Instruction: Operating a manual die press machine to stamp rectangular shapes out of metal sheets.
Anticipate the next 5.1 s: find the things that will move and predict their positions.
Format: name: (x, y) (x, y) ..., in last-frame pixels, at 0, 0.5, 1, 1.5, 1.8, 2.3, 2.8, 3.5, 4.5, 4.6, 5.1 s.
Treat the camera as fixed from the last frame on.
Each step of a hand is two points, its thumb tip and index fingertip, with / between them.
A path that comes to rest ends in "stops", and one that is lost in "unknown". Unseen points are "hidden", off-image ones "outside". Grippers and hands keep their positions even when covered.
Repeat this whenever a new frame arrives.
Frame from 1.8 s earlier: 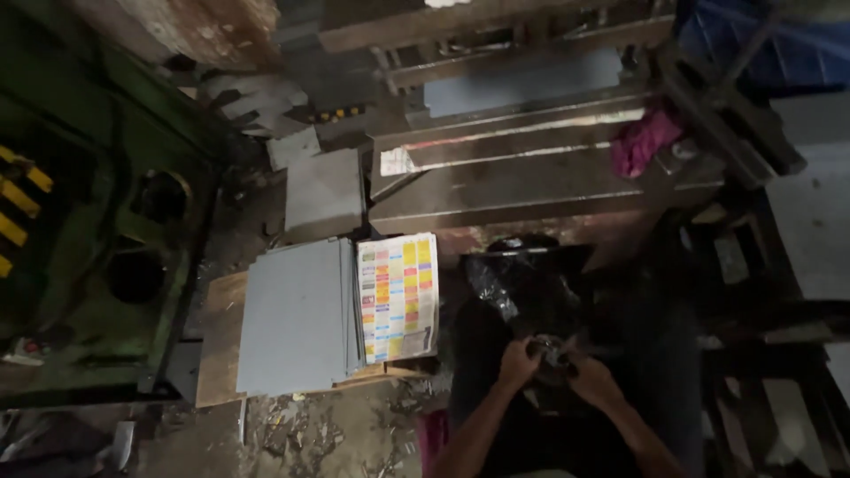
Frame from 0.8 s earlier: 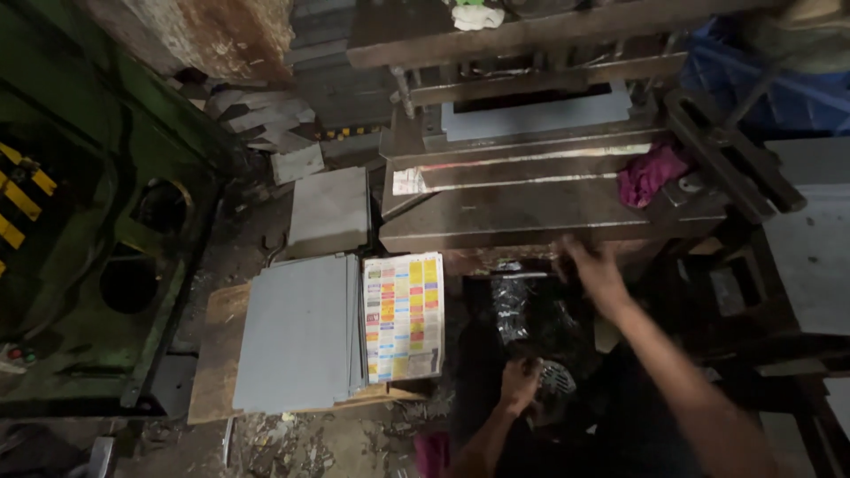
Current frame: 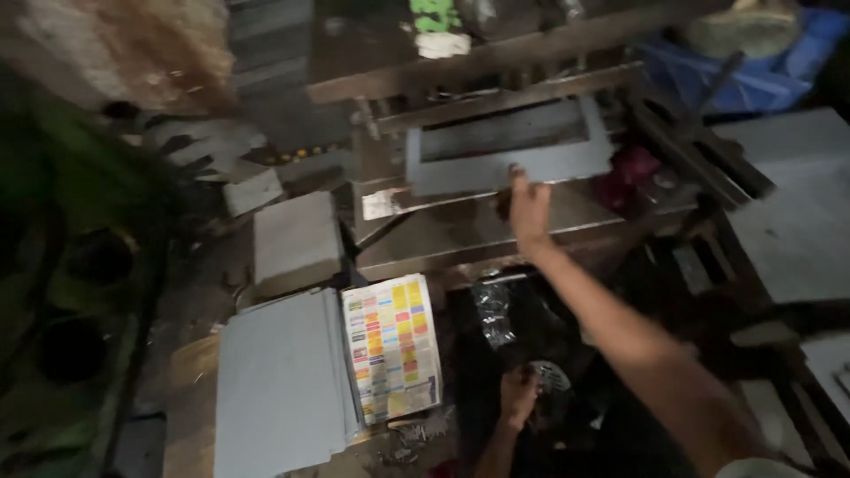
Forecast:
gray notched metal sheet: (505, 138) (509, 191) (844, 410) outside outside hidden hidden hidden hidden hidden hidden
gray notched metal sheet: (276, 388) (276, 388) (276, 388) (276, 388) (276, 388) (275, 384) (286, 384) (484, 253) (516, 137) stops
left hand: (534, 366)/(526, 375) (536, 368)/(537, 373) (534, 378)/(533, 378) (543, 382)/(540, 381) (581, 415)/(578, 408) (331, 350)/(259, 367) (327, 413)/(295, 390) (488, 333)/(477, 353) (495, 153)/(499, 165) (496, 146)/(502, 161) (536, 164)/(547, 181)
right hand: (518, 166)/(508, 180) (514, 257)/(510, 237) (816, 474)/outside outside (633, 366)/(629, 370) (563, 394)/(545, 383) (552, 388)/(549, 381) (561, 388)/(559, 384) (562, 397)/(563, 399) (563, 394)/(564, 400) (558, 403)/(560, 405)

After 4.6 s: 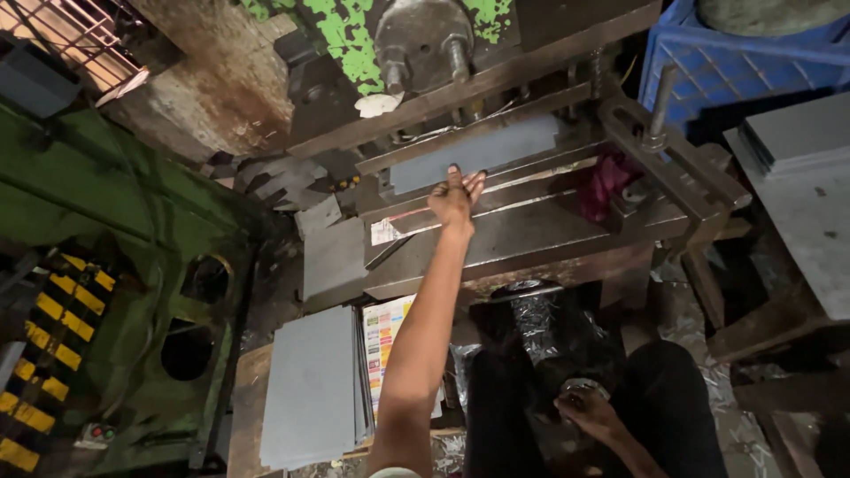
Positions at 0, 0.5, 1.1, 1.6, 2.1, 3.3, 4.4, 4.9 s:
gray notched metal sheet: (475, 153) (469, 155) (469, 155) (469, 155) (469, 155) (490, 204) outside outside
left hand: (450, 166)/(459, 179) (473, 182)/(491, 195) (538, 397)/(537, 391) (537, 390)/(534, 383) (540, 387)/(544, 391) stops
right hand: (555, 401)/(558, 407) (553, 410)/(557, 413) (563, 422)/(566, 417) (569, 411)/(575, 406) (545, 319)/(547, 327) (513, 252)/(514, 257) outside outside

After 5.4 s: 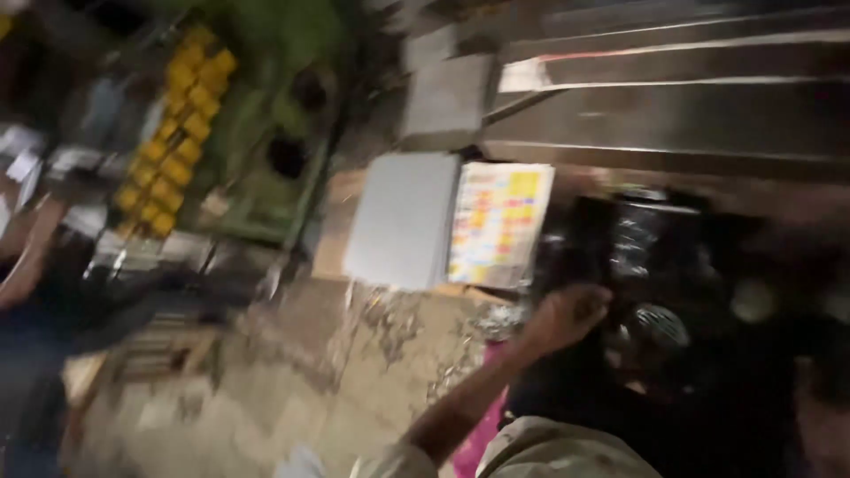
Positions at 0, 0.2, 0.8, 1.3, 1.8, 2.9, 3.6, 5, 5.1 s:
gray notched metal sheet: (398, 219) (398, 219) (399, 224) (536, 177) (689, 84) outside outside outside outside
left hand: (596, 309)/(599, 294) (456, 213)/(439, 203) (411, 242)/(399, 228) (486, 247)/(467, 243) (662, 172)/(651, 180) (663, 1)/(664, 31) (642, 323)/(648, 315) (642, 323)/(648, 321) (644, 326)/(649, 325)

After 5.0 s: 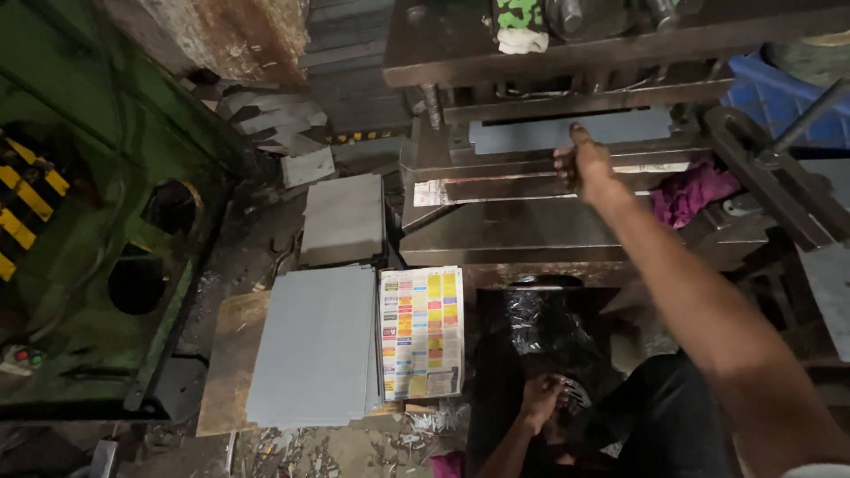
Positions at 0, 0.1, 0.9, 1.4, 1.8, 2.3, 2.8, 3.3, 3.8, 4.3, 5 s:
gray notched metal sheet: (570, 129) (566, 123) (675, 324) outside outside stops
gray notched metal sheet: (311, 347) (311, 347) (311, 347) (311, 347) (311, 347) (311, 347) (325, 350) (419, 278) (567, 175) (566, 136) (566, 136)
left hand: (562, 382)/(565, 378) (564, 384)/(566, 382) (561, 388)/(562, 390) (557, 382)/(557, 379) (575, 400)/(574, 395) (355, 299)/(332, 295) (382, 351)/(345, 339) (392, 348)/(376, 352) (550, 229)/(546, 246) (555, 143)/(559, 156) (583, 296)/(585, 304)
right hand: (575, 125)/(555, 154) (575, 135)/(560, 161) (688, 392)/(663, 394) outside (711, 423)/(699, 426) (575, 412)/(565, 397) (564, 394)/(559, 391) (565, 399)/(565, 393) (575, 400)/(572, 390) (574, 403)/(576, 397) (585, 414)/(585, 410)

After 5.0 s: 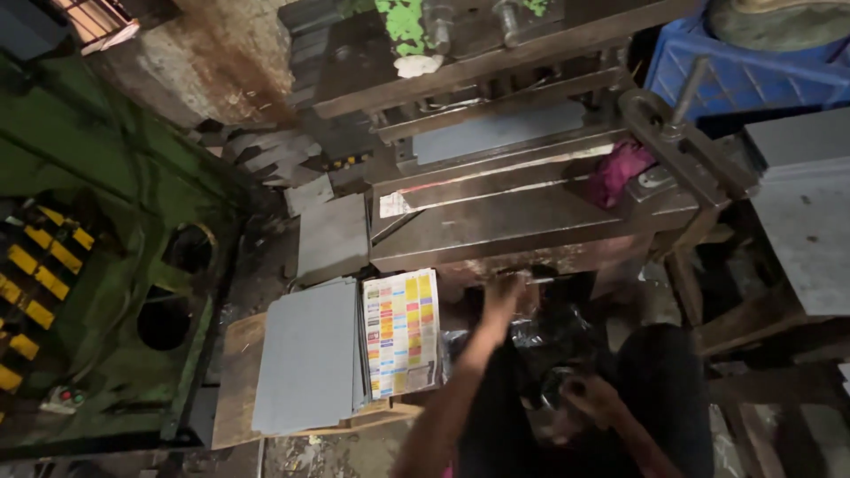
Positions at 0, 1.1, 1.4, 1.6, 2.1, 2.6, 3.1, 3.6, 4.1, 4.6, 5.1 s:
gray notched metal sheet: (498, 133) (498, 133) (496, 130) (493, 133) (501, 161) (542, 278) outside outside outside hidden hidden
left hand: (523, 274)/(529, 282) (537, 372)/(537, 369) (531, 370)/(533, 365) (531, 368)/(533, 365) (534, 368)/(536, 368) (536, 366)/(536, 356) (535, 366)/(536, 363) (533, 367)/(536, 365) (537, 368)/(538, 365) (543, 388)/(543, 380) (361, 322)/(306, 336)
right hand: (561, 390)/(563, 387) (539, 223)/(529, 225) (499, 132)/(485, 157) (493, 132)/(486, 159) (510, 192)/(516, 193) (573, 336)/(569, 325) outside outside outside (694, 367)/(717, 362) (577, 370)/(573, 357)

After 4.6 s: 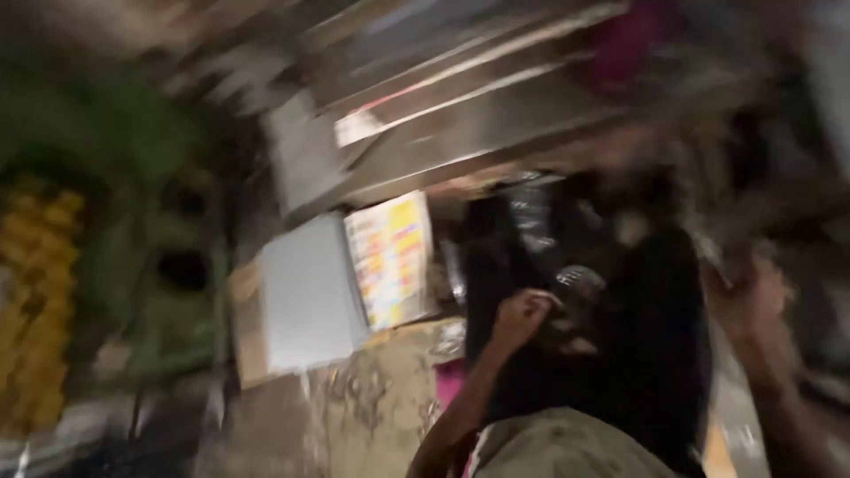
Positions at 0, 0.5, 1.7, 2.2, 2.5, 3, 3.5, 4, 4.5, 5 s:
gray notched metal sheet: (308, 295) (301, 296) (486, 99) (478, 13) (477, 4) (477, 4) (477, 4) (477, 4) (490, 2) (500, 63)
left hand: (542, 302)/(542, 294) (346, 260)/(295, 280) (461, 180)/(462, 213) (455, 36)/(463, 51) (456, 17)/(474, 36) (537, 226)/(545, 227) (543, 281)/(535, 271) (540, 277)/(542, 272) (544, 281)/(545, 275) (545, 284)/(547, 281)
right hand: (706, 265)/(734, 257) (581, 274)/(577, 262) (577, 267)/(579, 264) (577, 269)/(577, 265) (572, 275)/(568, 276) (580, 279)/(578, 276) (571, 290)/(575, 285) (551, 203)/(542, 196) (486, 2)/(476, 39) (506, 117)/(514, 124)

